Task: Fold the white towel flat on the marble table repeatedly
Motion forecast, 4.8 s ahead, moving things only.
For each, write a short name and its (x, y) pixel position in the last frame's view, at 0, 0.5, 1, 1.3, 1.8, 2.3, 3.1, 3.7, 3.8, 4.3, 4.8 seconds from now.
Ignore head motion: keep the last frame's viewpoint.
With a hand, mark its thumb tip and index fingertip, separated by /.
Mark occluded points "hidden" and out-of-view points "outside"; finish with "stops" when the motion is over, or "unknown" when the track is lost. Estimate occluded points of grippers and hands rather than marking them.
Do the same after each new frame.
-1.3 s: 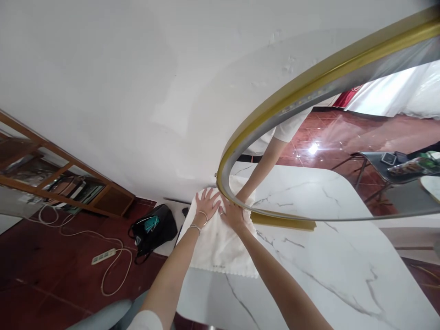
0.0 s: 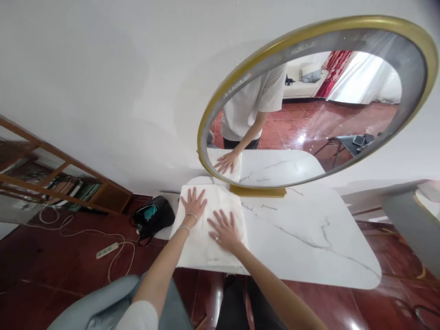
white towel: (210, 227) (204, 216) (222, 245) (243, 241) (210, 238) (229, 237) (244, 237) (241, 238) (241, 236) (238, 238) (235, 239)
left hand: (204, 201)/(203, 191) (191, 220)/(185, 210) (205, 251)/(200, 237) (223, 248)/(218, 232) (195, 246)/(187, 232) (212, 239)/(208, 226) (213, 200)/(211, 197) (210, 206)/(211, 207) (207, 209)/(213, 211) (203, 206)/(209, 204) (200, 207)/(207, 205)
right hand: (210, 235)/(207, 221) (206, 226)/(204, 210) (225, 261)/(221, 243) (243, 260)/(240, 242) (211, 253)/(206, 237) (231, 248)/(227, 233) (267, 205)/(267, 204) (263, 209)/(268, 205) (265, 209)/(269, 204) (264, 205)/(262, 205) (263, 207)/(266, 205)

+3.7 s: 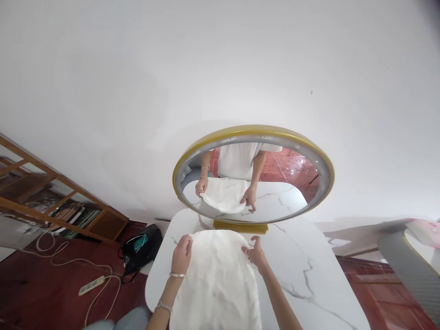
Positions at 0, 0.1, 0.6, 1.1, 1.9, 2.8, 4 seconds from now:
white towel: (218, 280) (218, 277) (213, 280) (209, 281) (204, 191) (203, 188) (261, 173)
left hand: (191, 242)/(193, 242) (188, 244)/(194, 247) (183, 241)/(191, 239) (180, 242)/(188, 240) (179, 180)/(179, 171) (174, 176)/(179, 166) (277, 137)/(276, 126)
right hand: (245, 247)/(251, 243) (245, 247)/(251, 242) (241, 244)/(242, 242) (240, 246)/(244, 243) (230, 176)/(224, 170) (203, 188)/(200, 182) (287, 148)/(288, 134)

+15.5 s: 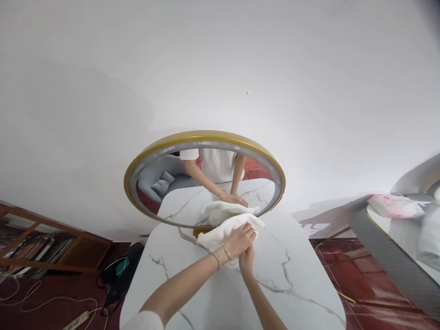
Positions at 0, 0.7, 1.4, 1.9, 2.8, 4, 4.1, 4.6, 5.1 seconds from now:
white towel: (230, 236) (246, 294) (244, 291) (248, 287) (285, 260) (282, 286) (283, 286) (279, 256) (278, 252)
left hand: (251, 238)/(253, 239) (225, 264)/(227, 269) (216, 259)/(217, 261) (216, 251)/(213, 254) (228, 247)/(221, 246) (264, 256)/(264, 244) (266, 250)/(264, 236) (267, 227)/(265, 214) (266, 221)/(267, 210)
right hand: (241, 243)/(238, 237) (267, 263)/(265, 263) (265, 255)/(270, 259) (276, 241)/(280, 244) (335, 230)/(328, 225) (288, 253)/(284, 241) (283, 250)/(281, 236) (278, 226)/(268, 216) (271, 220)/(266, 209)

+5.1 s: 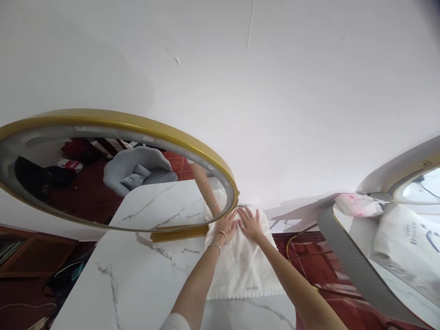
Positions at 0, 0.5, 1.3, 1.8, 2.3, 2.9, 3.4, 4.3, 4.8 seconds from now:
white towel: (242, 254) (243, 282) (242, 254) (247, 295) (247, 259) (244, 284) (241, 296) (182, 298) (196, 292)
left hand: (234, 221)/(237, 209) (236, 252)/(240, 236) (236, 235)/(238, 224) (243, 301)/(243, 278) (243, 261)/(241, 243) (252, 317)/(242, 278) outside/(244, 304) (181, 273)/(180, 255) (197, 260)/(197, 243)
right hand: (239, 220)/(236, 208) (247, 258)/(244, 241) (251, 233)/(247, 222) (270, 300)/(263, 282) (258, 266)/(258, 248) (249, 271)/(250, 252) (246, 262)/(248, 244) (193, 266)/(192, 250) (207, 255)/(209, 239)

